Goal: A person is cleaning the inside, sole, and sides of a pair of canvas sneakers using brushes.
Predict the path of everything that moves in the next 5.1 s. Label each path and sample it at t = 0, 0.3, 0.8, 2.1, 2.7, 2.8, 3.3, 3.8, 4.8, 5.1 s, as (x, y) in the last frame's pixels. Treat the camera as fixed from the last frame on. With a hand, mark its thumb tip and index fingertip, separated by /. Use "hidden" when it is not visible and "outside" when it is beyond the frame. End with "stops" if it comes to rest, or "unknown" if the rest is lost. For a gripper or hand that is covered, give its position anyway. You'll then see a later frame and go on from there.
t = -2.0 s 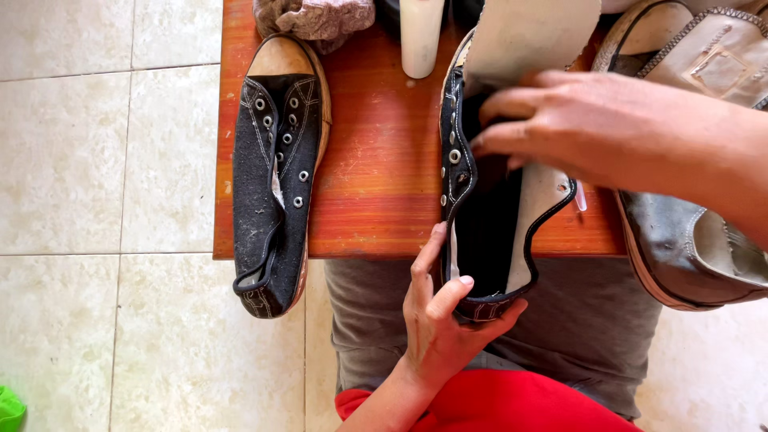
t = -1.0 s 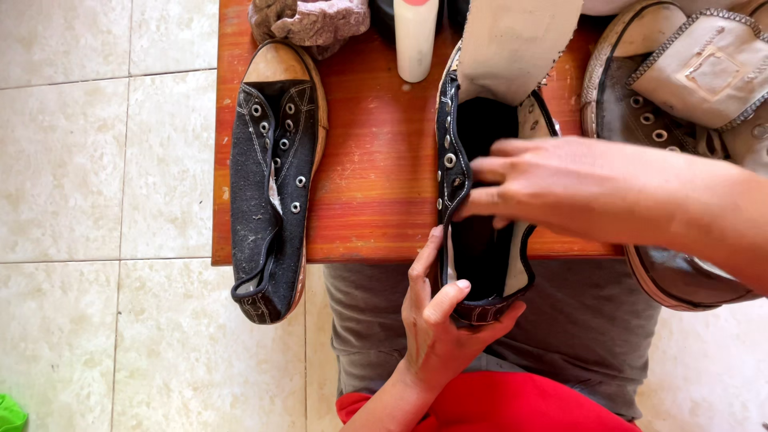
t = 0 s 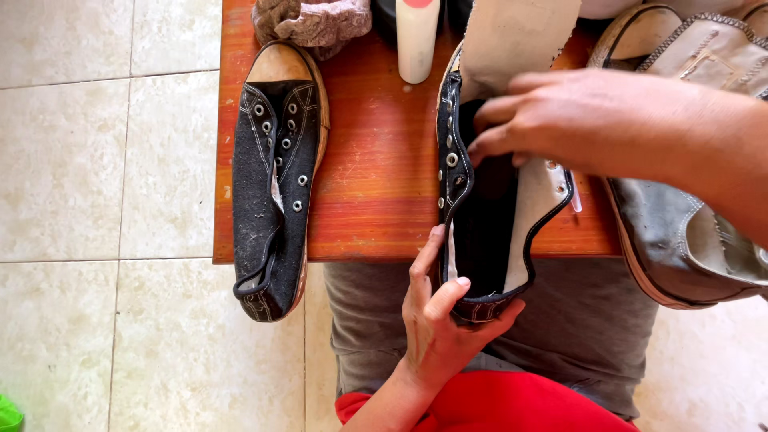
black canvas sneaker with loose tongue: (494, 180) (489, 175) (497, 180) (497, 181) (487, 181) (487, 179) (479, 172) (487, 171) (491, 179) (487, 180)
dark scrub brush with white bristles: hidden hidden (492, 163) (491, 169) (497, 202) (503, 165) (520, 205) (503, 262) (519, 122) (493, 200)
left hand: (522, 297)/(462, 285) (521, 296)/(461, 282) (521, 298)/(463, 285) (523, 298)/(463, 288) (520, 298)/(461, 286) (519, 298)/(460, 285) (502, 294)/(455, 281) (504, 293)/(468, 284) (515, 293)/(461, 280) (518, 293)/(459, 280)
right hand: (520, 175)/(487, 174) (496, 247)/(458, 243) (514, 156)/(468, 150) (502, 176)/(497, 170) (514, 209)/(474, 204) (524, 172)/(487, 157) (564, 209)/(492, 195) (546, 265)/(487, 247) (525, 155)/(499, 116) (517, 210)/(494, 185)

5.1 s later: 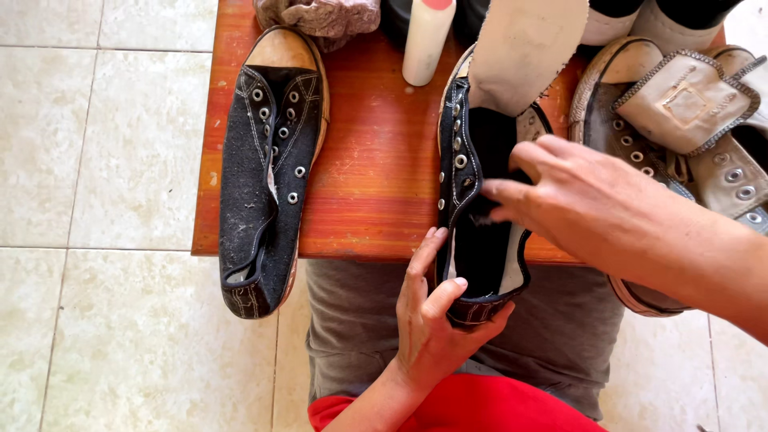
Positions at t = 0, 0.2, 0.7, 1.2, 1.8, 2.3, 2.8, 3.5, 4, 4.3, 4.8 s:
black canvas sneaker with loose tongue: (488, 186) (494, 189) (493, 189) (494, 200) (496, 198) (505, 181) (506, 177) (507, 188) (509, 186) (503, 180) (501, 178)
dark scrub brush with white bristles: (490, 206) (510, 124) (486, 134) (463, 143) (474, 133) (470, 203) (460, 215) (471, 236) (495, 173) (490, 226) (471, 214)
left hand: (510, 298)/(459, 283) (513, 299)/(460, 286) (517, 304)/(463, 288) (518, 306)/(465, 290) (521, 304)/(468, 287) (516, 304)/(465, 285) (517, 302)/(464, 285) (522, 304)/(468, 285) (477, 206)/(457, 162) (440, 188)/(441, 222) (438, 193)/(451, 220)
right hand: (512, 217)/(491, 192) (503, 137)/(529, 121) (485, 184)/(487, 190) (458, 140)/(495, 141) (469, 146)/(488, 145) (480, 223)/(497, 229) (475, 222)/(475, 219) (483, 238)/(500, 238) (490, 187)/(492, 191) (486, 248)/(497, 199) (465, 237)/(485, 190)

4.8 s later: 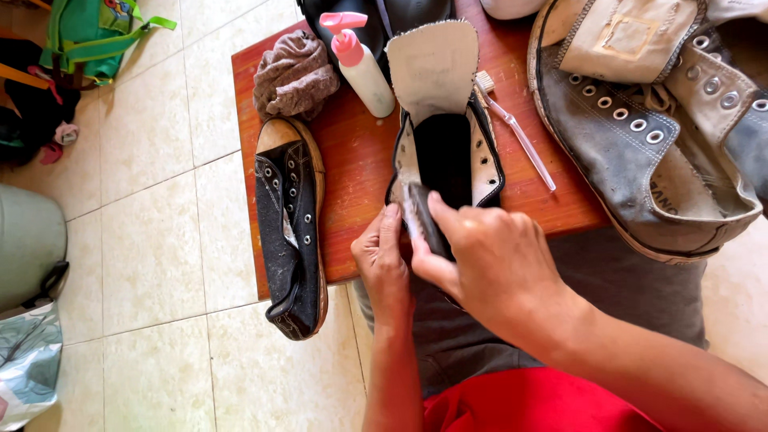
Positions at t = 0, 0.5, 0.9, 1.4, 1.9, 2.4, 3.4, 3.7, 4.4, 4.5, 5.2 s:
dark scrub brush with white bristles: (422, 220) (421, 161) (443, 249) (451, 263) (462, 228) (461, 268) (493, 233) (465, 212) (480, 210) (478, 216) (472, 125)
left hand: (394, 210)/(412, 229) (398, 208)/(420, 201) (393, 208)/(417, 202) (396, 205)/(395, 177) (389, 226)/(376, 188) (481, 272)/(388, 254) (478, 272)/(396, 250) (486, 276)/(399, 250) (491, 277)/(402, 249) (487, 275)/(401, 250) (484, 275)/(395, 251)
right hand: (419, 241)/(432, 195) (416, 175)/(439, 167) (437, 264)/(446, 225) (442, 273)/(474, 273) (450, 241)/(454, 238) (445, 278)/(503, 281) (511, 252)/(472, 220) (497, 216)/(451, 192) (505, 193)/(468, 192) (491, 229)/(456, 204) (487, 143)/(458, 122)

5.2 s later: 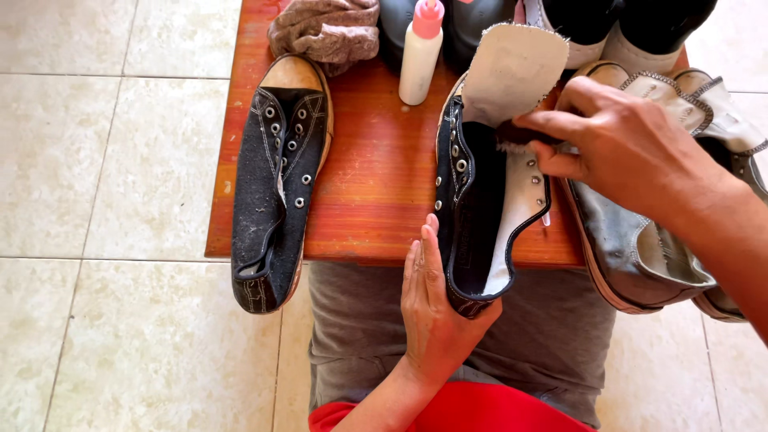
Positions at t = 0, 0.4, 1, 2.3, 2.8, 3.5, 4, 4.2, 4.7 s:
black canvas sneaker with loose tongue: (488, 192) (488, 193) (541, 190) (487, 187) (477, 186) (499, 153) (495, 160) (483, 177) (541, 207)
dark scrub brush with white bristles: (526, 137) (535, 149) (570, 200) (572, 212) (570, 210) (660, 166) (705, 133) (718, 120) (678, 157)
left hand: (489, 282)/(425, 233) (506, 285)/(426, 231) (509, 182)/(507, 138) (495, 101)/(454, 105) (471, 156)/(475, 127) (485, 147)/(447, 88) (467, 176)/(418, 108) (469, 178)/(436, 121) (513, 196)/(478, 155)
right hand: (534, 158)/(512, 130) (545, 171)/(531, 136) (592, 219)/(573, 184) (598, 240)/(580, 204) (602, 239)/(582, 202) (688, 215)/(673, 158) (750, 198)/(730, 126) (759, 190)/(739, 112) (720, 218)/(716, 144)

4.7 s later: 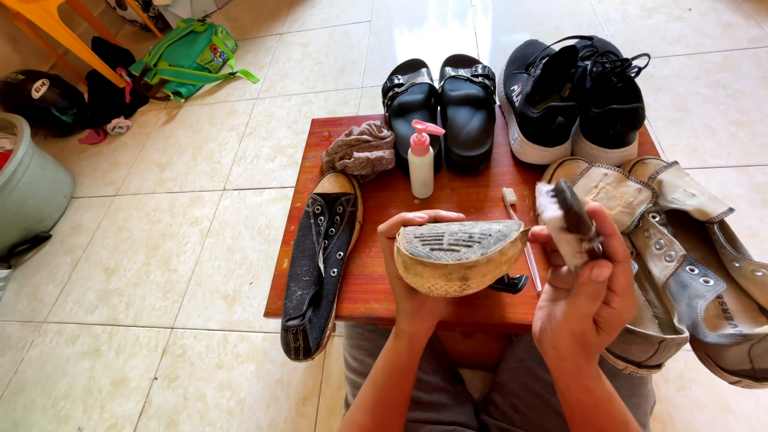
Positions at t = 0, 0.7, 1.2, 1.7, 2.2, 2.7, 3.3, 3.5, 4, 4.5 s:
black canvas sneaker with loose tongue: (461, 256) (459, 236) (471, 232) (461, 216) (458, 218) (460, 228) (453, 232) (446, 230) (450, 231) (449, 248)
dark scrub brush with white bristles: (568, 222) (520, 210) (493, 228) (562, 178) (542, 186) (518, 202) (513, 205) (508, 181) (504, 188) (492, 212)
left hand: (440, 249)/(421, 226) (401, 254)/(427, 173) (447, 243)/(465, 198) (398, 229)/(415, 184) (404, 241)/(422, 194) (409, 250)/(429, 208) (401, 253)/(425, 213) (372, 256)/(385, 206) (383, 268)/(397, 228) (398, 279)/(412, 240)
right hand: (598, 261)/(596, 212) (560, 252)/(562, 190) (508, 269)/(467, 195) (577, 195)/(549, 151) (551, 214)/(529, 184) (531, 234)/(506, 205) (523, 232)/(500, 205) (528, 209)/(517, 162) (526, 212)/(519, 173) (517, 250)/(505, 200)

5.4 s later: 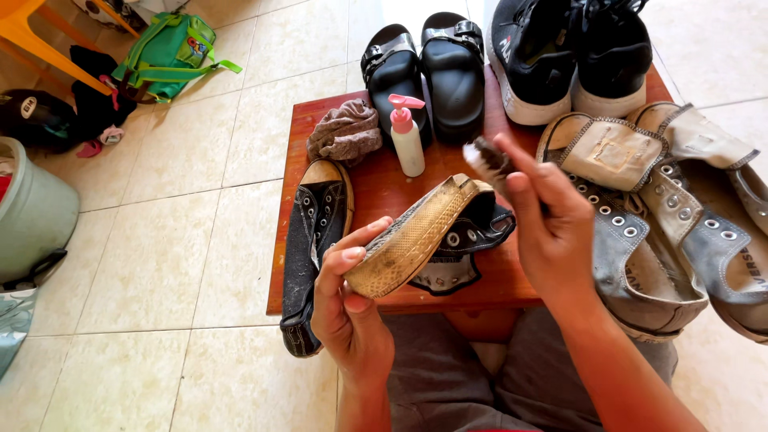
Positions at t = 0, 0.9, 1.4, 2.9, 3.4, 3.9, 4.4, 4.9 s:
black canvas sneaker with loose tongue: (432, 236) (430, 274) (445, 258) (443, 265) (443, 264) (453, 261) (441, 252) (453, 229)
dark scrub brush with white bristles: (492, 162) (459, 205) (432, 294) (433, 269) (439, 253) (448, 260) (451, 215) (451, 200)
left hand: (352, 302)/(365, 256) (411, 371)/(391, 304) (408, 380)/(391, 315) (414, 391)/(397, 329) (439, 352)/(408, 295) (462, 347)/(428, 294) (434, 325)/(406, 275) (443, 288)/(408, 243)
right hand: (509, 180)/(498, 144) (487, 224)/(477, 184) (455, 316)/(432, 277) (458, 290)/(440, 248) (465, 271)/(445, 231) (474, 276)/(452, 241) (473, 228)/(454, 196) (475, 213)/(458, 182)

